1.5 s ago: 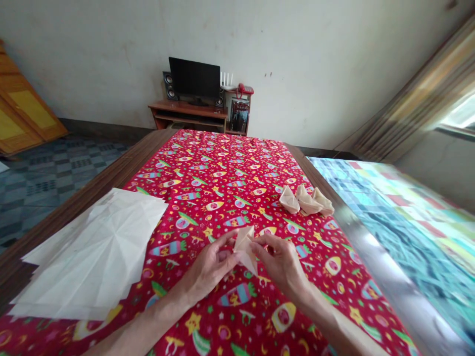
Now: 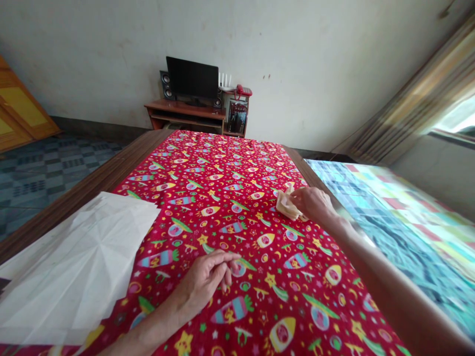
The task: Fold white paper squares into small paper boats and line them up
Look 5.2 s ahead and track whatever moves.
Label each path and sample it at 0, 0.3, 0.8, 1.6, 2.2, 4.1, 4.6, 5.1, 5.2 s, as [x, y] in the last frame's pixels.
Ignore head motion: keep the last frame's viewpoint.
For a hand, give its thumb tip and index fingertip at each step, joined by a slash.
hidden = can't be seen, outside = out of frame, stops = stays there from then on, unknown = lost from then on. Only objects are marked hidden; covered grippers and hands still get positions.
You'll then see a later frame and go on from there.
creased white paper square: [83, 261] [83, 261] [83, 261] [83, 261] [83, 261] hidden hidden [124, 246] [176, 240]
left hand: [232, 262]/[241, 259] [233, 263]/[242, 260] [246, 244]/[256, 240] [286, 194]/[283, 196] [283, 191]/[289, 193] unknown
right hand: [293, 198]/[295, 203] [293, 202]/[293, 207] [291, 203]/[292, 208] [290, 200]/[290, 206] [289, 201]/[290, 202] [253, 263]/[259, 272] stops

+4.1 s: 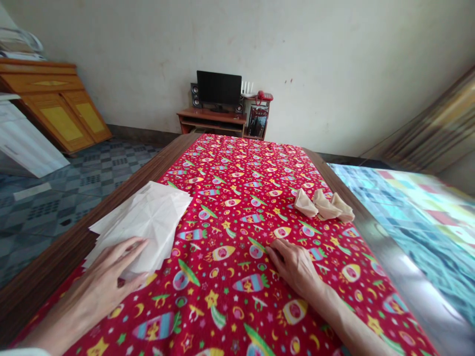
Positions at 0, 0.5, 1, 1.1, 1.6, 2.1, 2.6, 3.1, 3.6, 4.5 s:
creased white paper square: hidden hidden [168, 221] [205, 223] [246, 235] [247, 244] [250, 245] [247, 242] stops
right hand: [270, 249]/[275, 258] [270, 248]/[275, 258] [270, 249]/[274, 258] [270, 249]/[274, 258] [261, 268]/[252, 260] [275, 267]/[259, 265] [275, 255]/[283, 269] [271, 241]/[277, 252] stops

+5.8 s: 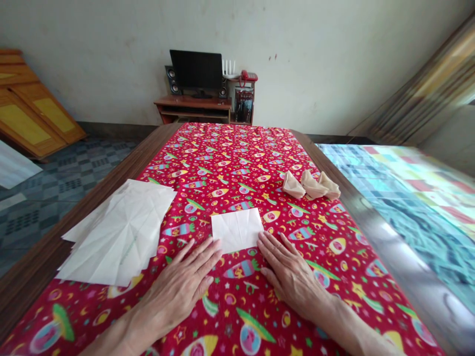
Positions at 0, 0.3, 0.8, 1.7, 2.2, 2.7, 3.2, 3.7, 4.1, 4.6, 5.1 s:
creased white paper square: [237, 230] [238, 231] [238, 229] [242, 242] [240, 230] stops
left hand: [210, 275]/[226, 253] [219, 256]/[231, 234] [224, 253]/[230, 220] [218, 251]/[233, 250] [225, 235]/[225, 244] [225, 231]/[223, 231] [243, 248]/[255, 233] [244, 250]/[255, 232] [249, 262]/[255, 234] [242, 261]/[248, 237] [223, 256]/[229, 243]
right hand: [265, 268]/[256, 242] [257, 253]/[250, 243] [239, 251]/[237, 249] [264, 253]/[256, 250] [259, 234]/[265, 247] [257, 231]/[264, 242] [257, 230]/[263, 241] [257, 229]/[264, 241] [259, 231]/[262, 237] [262, 264]/[252, 241] [265, 243]/[260, 232]

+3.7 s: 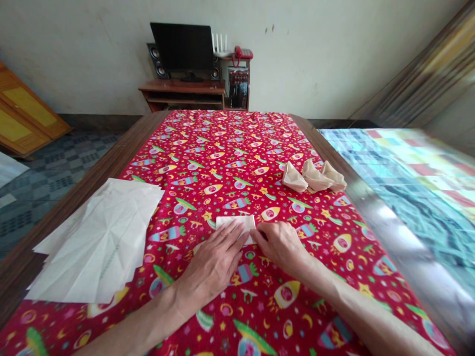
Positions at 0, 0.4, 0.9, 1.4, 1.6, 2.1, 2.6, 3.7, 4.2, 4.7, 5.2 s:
creased white paper square: [237, 228] [236, 228] [236, 231] [236, 231] [237, 230] [252, 205] [242, 225] stops
left hand: [241, 254]/[252, 233] [247, 266]/[252, 235] [238, 266]/[245, 239] [217, 263]/[224, 246] [222, 255]/[225, 251] [210, 246]/[214, 252] [233, 251]/[240, 248] [233, 237]/[226, 246] [231, 238]/[224, 247] [235, 249]/[247, 240] [228, 268]/[247, 243]
right hand: [254, 229]/[262, 241] [256, 231]/[260, 236] [261, 268]/[249, 243] [264, 246]/[258, 233] [254, 232]/[261, 232] [266, 222]/[269, 228] [248, 249]/[248, 252] [262, 261]/[251, 247] [260, 260]/[251, 246] stops

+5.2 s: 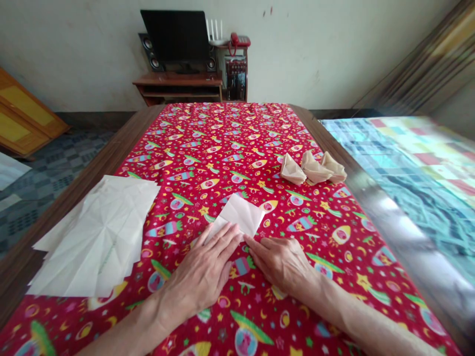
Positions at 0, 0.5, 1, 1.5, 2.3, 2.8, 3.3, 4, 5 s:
creased white paper square: [238, 219] [237, 220] [237, 219] [236, 212] [238, 232] [235, 231] [233, 226] stops
left hand: [225, 261]/[244, 237] [207, 267]/[224, 248] [217, 262]/[243, 248] [211, 233]/[228, 233] [211, 235]/[222, 237] [205, 257]/[228, 244] [208, 258]/[230, 243] [220, 234]/[234, 224] [232, 226]/[232, 218]
right hand: [254, 252]/[247, 242] [255, 251]/[246, 238] [269, 233]/[255, 220] [264, 226]/[253, 217] [236, 267]/[240, 269] [244, 255]/[247, 262] [243, 236]/[253, 244] stops

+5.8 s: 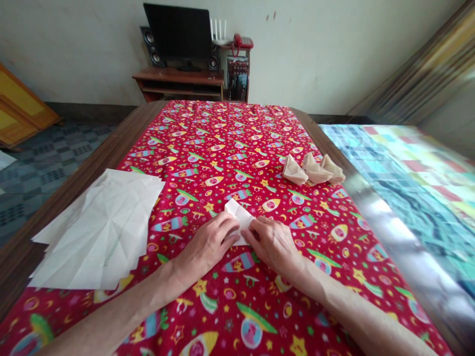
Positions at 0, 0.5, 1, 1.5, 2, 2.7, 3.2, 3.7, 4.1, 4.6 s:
creased white paper square: [240, 221] [239, 221] [241, 222] [241, 225] [236, 215] [230, 218] [243, 225] stops
left hand: [238, 233]/[241, 231] [236, 235]/[236, 236] [228, 242]/[240, 233] [223, 265]/[240, 242] [227, 267]/[239, 250] [226, 267]/[239, 246] [224, 266]/[239, 243] [237, 231]/[237, 234] [235, 227]/[248, 207] [235, 224]/[252, 202]
right hand: [246, 231]/[254, 237] [246, 239]/[242, 235] [258, 271]/[245, 242] [265, 267]/[251, 246] [230, 267]/[219, 230] [229, 236]/[222, 213] [249, 287]/[238, 253] [258, 250]/[258, 254] [257, 240]/[266, 233] [262, 239]/[266, 236]

